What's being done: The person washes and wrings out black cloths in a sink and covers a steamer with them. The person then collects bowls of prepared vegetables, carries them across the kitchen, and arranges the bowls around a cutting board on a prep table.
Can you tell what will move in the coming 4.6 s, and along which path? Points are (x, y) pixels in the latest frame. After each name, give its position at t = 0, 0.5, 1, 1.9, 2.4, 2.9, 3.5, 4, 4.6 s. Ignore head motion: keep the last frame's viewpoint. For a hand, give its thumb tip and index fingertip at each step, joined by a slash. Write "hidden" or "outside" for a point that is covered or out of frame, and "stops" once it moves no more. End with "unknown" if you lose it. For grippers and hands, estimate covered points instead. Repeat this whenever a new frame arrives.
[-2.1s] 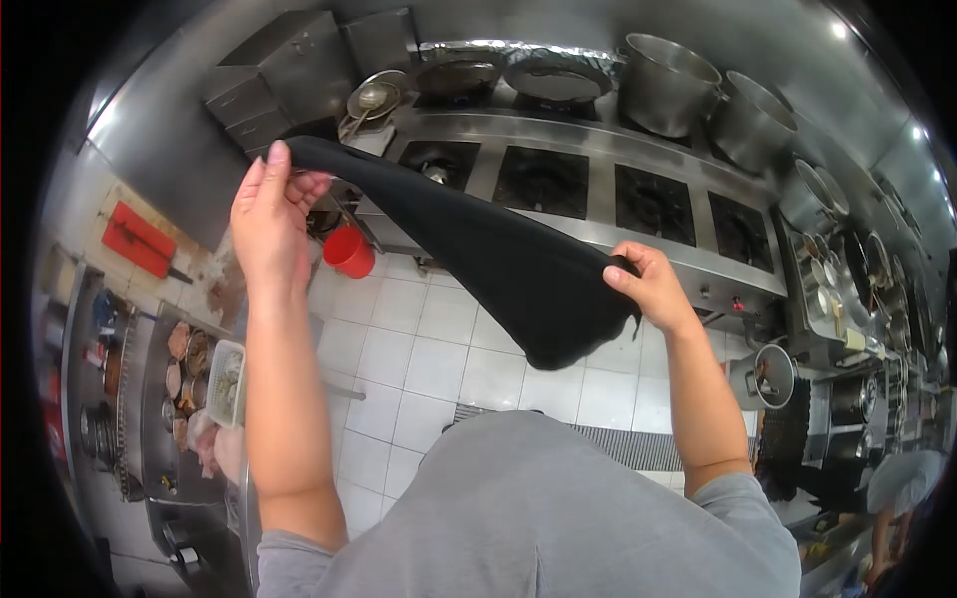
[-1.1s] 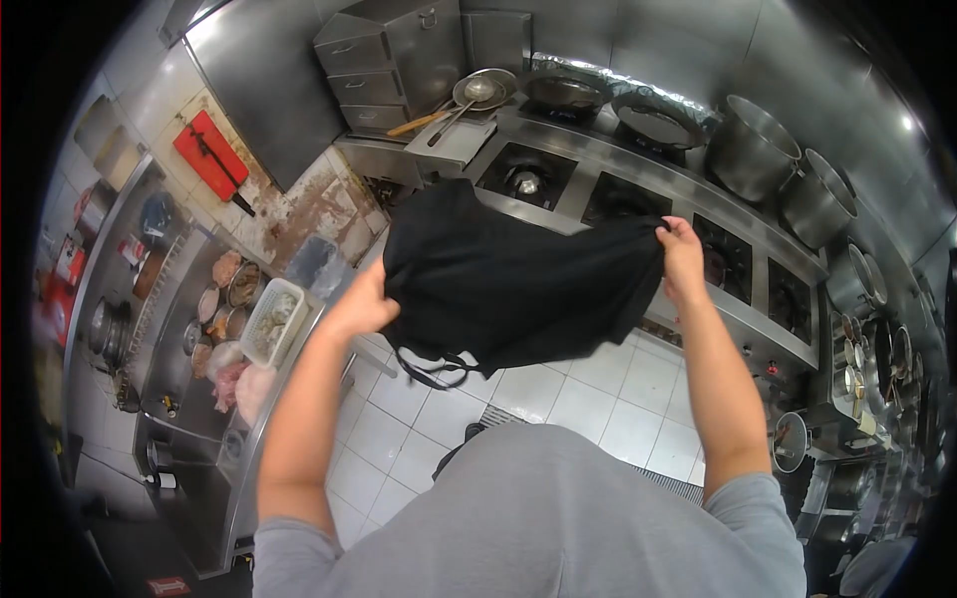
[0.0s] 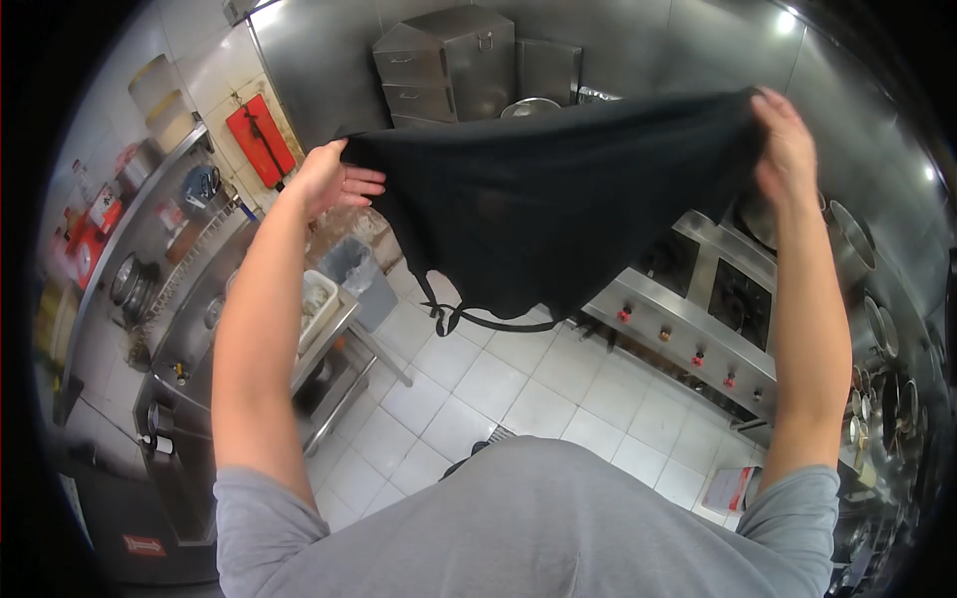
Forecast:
large black apron: (531, 202) (482, 211) (426, 279) (475, 378) (488, 401) (494, 408) (490, 371) (493, 328) (519, 323)
left hand: (347, 131)/(368, 150) (409, 61)/(470, 47) (333, 220)/(361, 186) (355, 352)/(355, 346) (381, 387)/(384, 379) (380, 392)/(382, 384) (358, 364)/(359, 348) (335, 333)/(335, 332) (347, 346)/(346, 339)
right hand: (764, 100)/(757, 86) (560, 251)/(537, 259) (542, 334)/(540, 335) (586, 393)/(585, 398) (612, 377)/(611, 378) (617, 380)/(604, 367) (634, 329)/(630, 320) (669, 257)/(672, 255) (704, 250)/(704, 241)

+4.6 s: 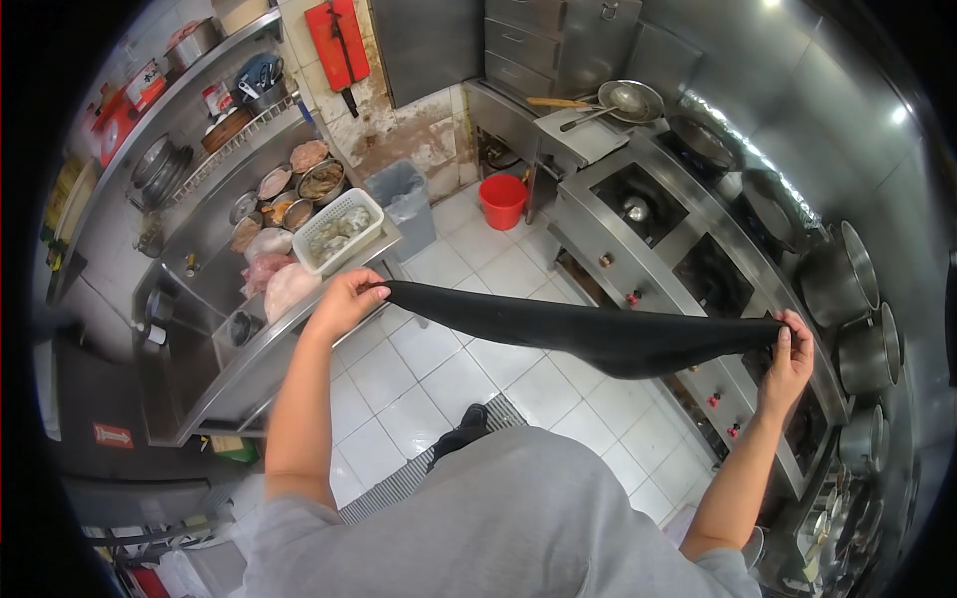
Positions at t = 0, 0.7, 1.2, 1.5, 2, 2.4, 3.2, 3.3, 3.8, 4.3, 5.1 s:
large black apron: (591, 332) (584, 334) (552, 290) (571, 284) (525, 226) (460, 148) (479, 64) (473, 56) (452, 22) outside outside
left hand: (385, 291)/(386, 283) (501, 131)/(522, 119) (612, 188)/(605, 124) (516, 325)/(504, 254) (474, 283)/(471, 265) (388, 122)/(383, 115) (416, 60)/(415, 53) (412, 57)/(410, 50) (411, 16)/(412, 12) outside outside
right hand: (785, 325)/(788, 315) (724, 167)/(723, 150) (590, 174)/(588, 161) (576, 168)/(571, 160) (528, 127)/(511, 114) (551, 105)/(539, 88) (544, 58)/(537, 49) (534, 48)/(528, 40) (495, 20)/(491, 16) outside outside

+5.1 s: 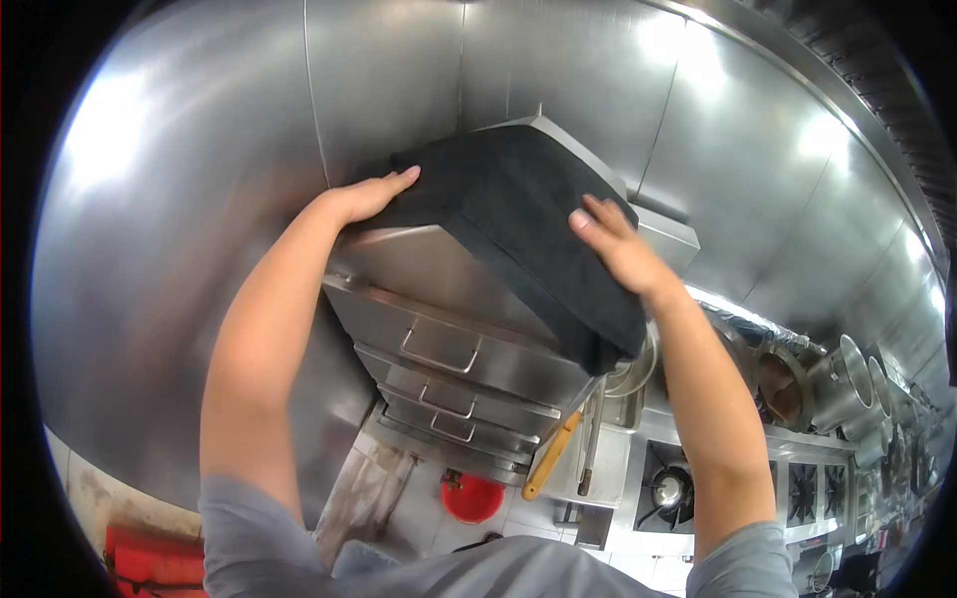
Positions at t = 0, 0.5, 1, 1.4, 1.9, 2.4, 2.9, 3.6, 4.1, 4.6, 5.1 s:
large black apron: (516, 209) (499, 194) (505, 202) (512, 198) (542, 219) (542, 219) (542, 219) hidden hidden hidden hidden
left hand: (422, 167)/(394, 177) (350, 209)/(362, 183) (316, 217)/(313, 219) (399, 198)/(391, 179) (277, 234)/(292, 206) outside outside outside outside unknown
right hand: (578, 214)/(597, 190) (597, 218)/(612, 180) (608, 311)/(614, 309) (562, 331)/(579, 238) (691, 311)/(689, 268) (652, 442)/(676, 372) (635, 338)/(632, 305) outside outside unknown

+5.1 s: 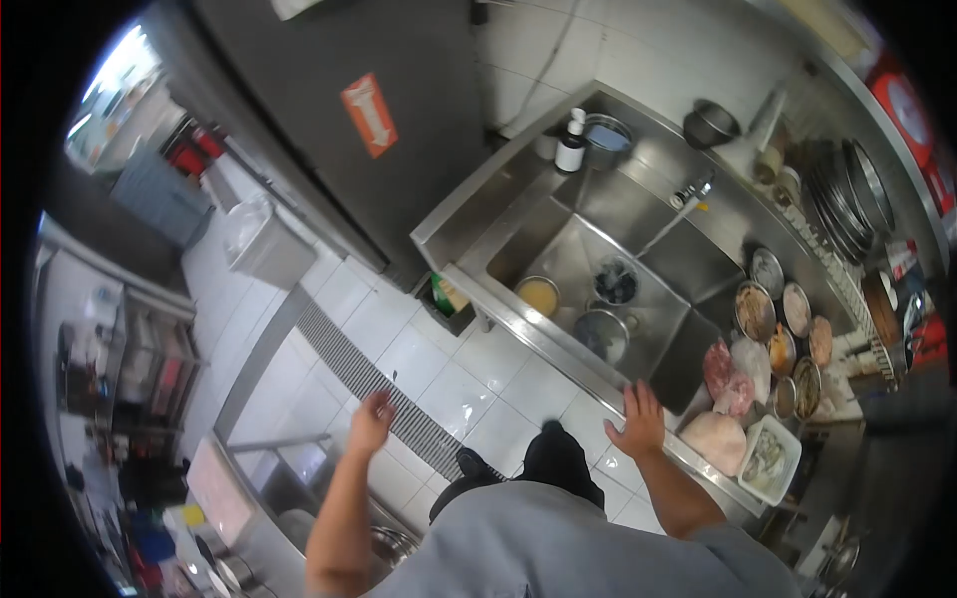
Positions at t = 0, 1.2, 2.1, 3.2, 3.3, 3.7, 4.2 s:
small black cloth: (615, 281) (612, 281) (671, 239) (692, 239) (683, 239) (624, 271) (507, 290)
left hand: (392, 403)/(386, 390) (480, 199)/(455, 193) (674, 237)/(663, 229) (685, 220)/(700, 214) (677, 225)/(684, 221) (616, 271)/(610, 269) (505, 292)/(499, 280)
right hand: (611, 419)/(630, 383) (623, 273)/(626, 276) (687, 262)/(682, 247) (679, 230)/(683, 235) (676, 230)/(677, 232) (625, 283)/(624, 270) (676, 232)/(693, 211)

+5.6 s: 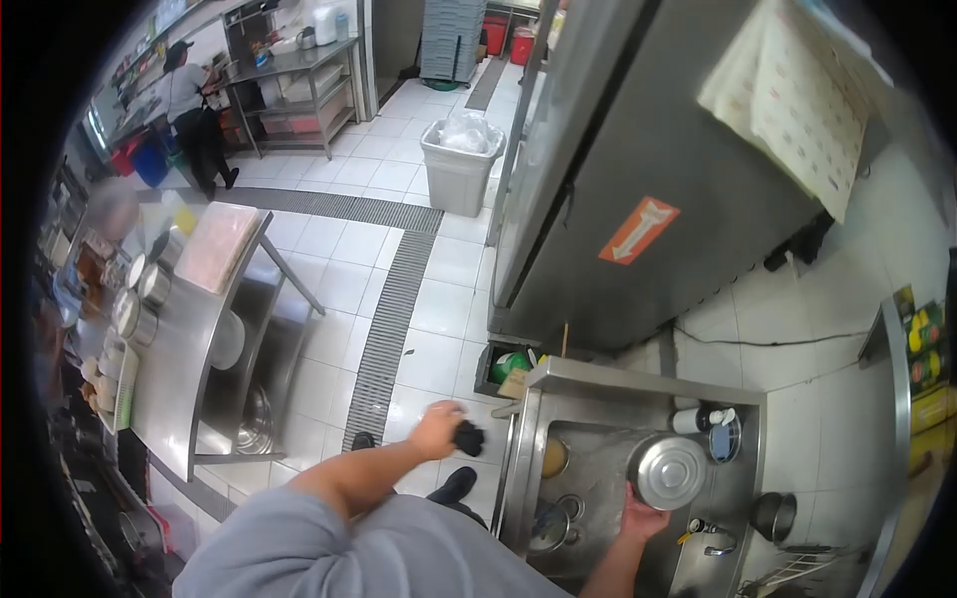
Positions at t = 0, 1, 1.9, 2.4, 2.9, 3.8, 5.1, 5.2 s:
small black cloth: (468, 438) (304, 333) (306, 337) (318, 184) (326, 241) (317, 193) (230, 495) (220, 509)
small steel pot: (667, 471) (536, 268) (428, 125) (473, 137) (530, 166) hidden hidden hidden
left hand: (454, 437)/(462, 422) (298, 345)/(296, 344) (308, 344)/(302, 346) (325, 186)/(316, 194) (336, 241)/(328, 251) (323, 206)/(317, 212) (233, 492)/(243, 515) (223, 507)/(232, 530)
right hand: (672, 496)/(665, 475) (563, 318)/(571, 309) (441, 142)/(443, 143) (478, 142)/(481, 144) (516, 178)/(520, 184) (313, 183)/(291, 208) (227, 477)/(221, 512) (215, 492)/(210, 520)

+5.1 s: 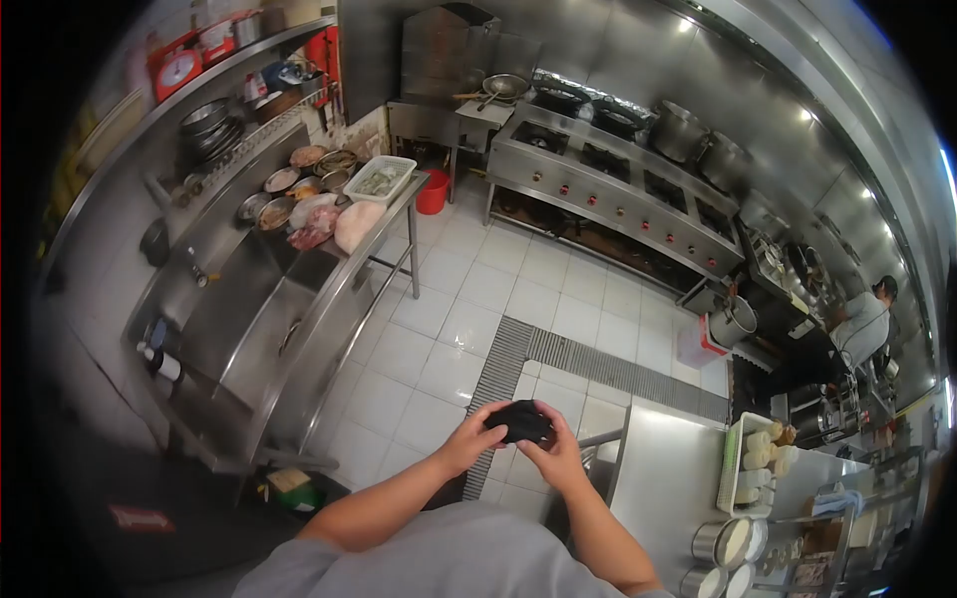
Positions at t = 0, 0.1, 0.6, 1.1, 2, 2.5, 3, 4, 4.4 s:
small black cloth: (519, 422) (540, 403) (583, 315) (554, 220) (516, 120) (491, 82) (516, 71) (492, 37) (480, 21)
left hand: (505, 426)/(508, 401) (529, 407)/(532, 382) (550, 315)/(562, 285) (529, 242)/(528, 231) (523, 137)/(522, 121) (492, 87)/(492, 80) (510, 59)/(510, 59) (485, 23)/(483, 20) (470, 10)/(471, 8)
right hand: (519, 441)/(537, 400) (544, 421)/(561, 387) (603, 315)/(601, 311) (576, 187)/(569, 190) (527, 114)/(520, 115) (507, 76)/(493, 79) (515, 83)/(515, 79) (511, 52)/(512, 51) (502, 35)/(503, 34)

